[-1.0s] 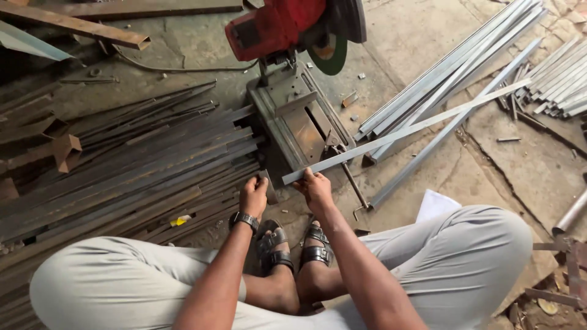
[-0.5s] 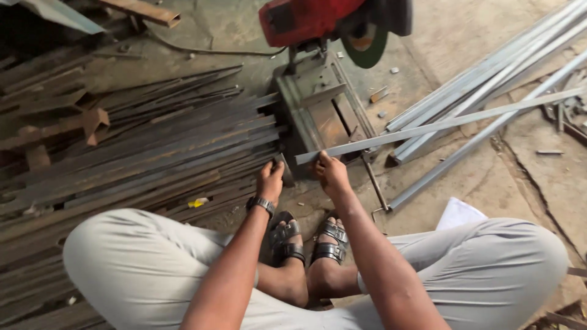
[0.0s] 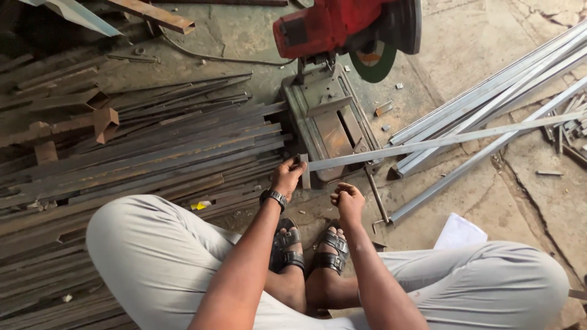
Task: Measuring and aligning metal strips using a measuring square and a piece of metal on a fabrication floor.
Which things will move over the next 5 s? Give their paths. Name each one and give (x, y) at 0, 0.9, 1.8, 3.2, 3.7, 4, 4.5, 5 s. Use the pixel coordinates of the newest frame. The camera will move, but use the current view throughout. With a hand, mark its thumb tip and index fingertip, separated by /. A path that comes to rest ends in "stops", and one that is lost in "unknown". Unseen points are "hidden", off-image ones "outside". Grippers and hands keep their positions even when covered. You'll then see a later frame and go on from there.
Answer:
long silver metal strip: (449, 140) (445, 137) (443, 139) (448, 136) outside outside (438, 166) (432, 168)
small metal measuring square: (305, 171) (306, 168) (306, 169) (253, 151) hidden hidden hidden (262, 161)
left hand: (305, 163)/(306, 158) (306, 162)/(304, 158) (303, 162)/(301, 163) (254, 164)/(256, 151) (256, 147)/(260, 137) (237, 139)/(243, 132) (209, 149)/(215, 145) (262, 161)/(261, 168)
right hand: (341, 192)/(339, 184) (315, 163)/(315, 159) (318, 190)/(320, 185) (496, 118)/(480, 120) outside outside (443, 173)/(439, 170) (440, 174)/(434, 170)

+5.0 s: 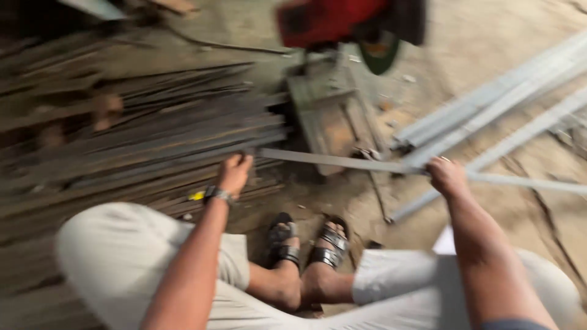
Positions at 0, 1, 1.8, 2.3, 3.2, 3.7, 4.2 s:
long silver metal strip: (422, 171) (410, 177) (409, 180) (411, 180) (409, 169) (333, 165) (282, 151)
small metal measuring square: (249, 157) (268, 163) (270, 164) (271, 163) (260, 159) (195, 129) hidden
left hand: (248, 156)/(248, 163) (267, 152)/(270, 151) (271, 154)/(273, 152) (271, 154)/(274, 152) (261, 148)/(260, 155) (193, 128)/(199, 149) (90, 82)/(100, 68)
right hand: (433, 176)/(428, 173) (333, 151)/(321, 149) (275, 160)/(278, 158) (276, 166)/(278, 165) (426, 175)/(421, 175) (299, 17)/(302, 20) (246, 74)/(254, 72)

